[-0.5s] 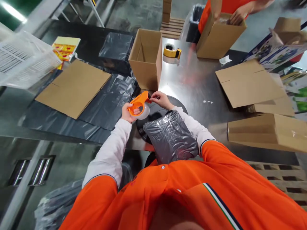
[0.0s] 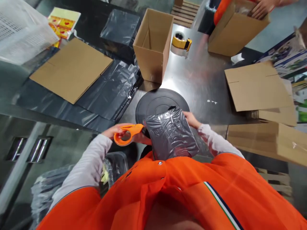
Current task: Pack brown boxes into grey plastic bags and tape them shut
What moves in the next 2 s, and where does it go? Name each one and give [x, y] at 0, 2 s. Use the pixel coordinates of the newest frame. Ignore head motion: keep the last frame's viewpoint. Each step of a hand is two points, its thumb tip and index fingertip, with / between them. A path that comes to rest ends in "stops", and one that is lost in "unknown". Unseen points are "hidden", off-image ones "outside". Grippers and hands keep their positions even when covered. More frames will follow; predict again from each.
box wrapped in grey plastic: [170, 134] [148, 84]
orange tape dispenser: [128, 134] [167, 137]
left hand: [121, 127]/[128, 120] [162, 122]/[163, 119]
right hand: [178, 115]/[179, 118] [122, 84]/[133, 86]

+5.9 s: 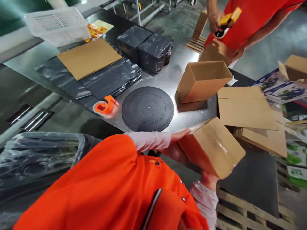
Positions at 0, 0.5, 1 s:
taped brown cardboard box: hidden [148, 102] [132, 93]

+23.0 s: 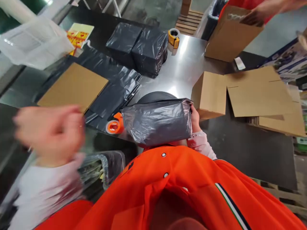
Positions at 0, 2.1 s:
left hand: [130, 119]/[129, 129] [117, 160]/[117, 160]
right hand: [190, 104]/[186, 108] [162, 119]/[160, 100]

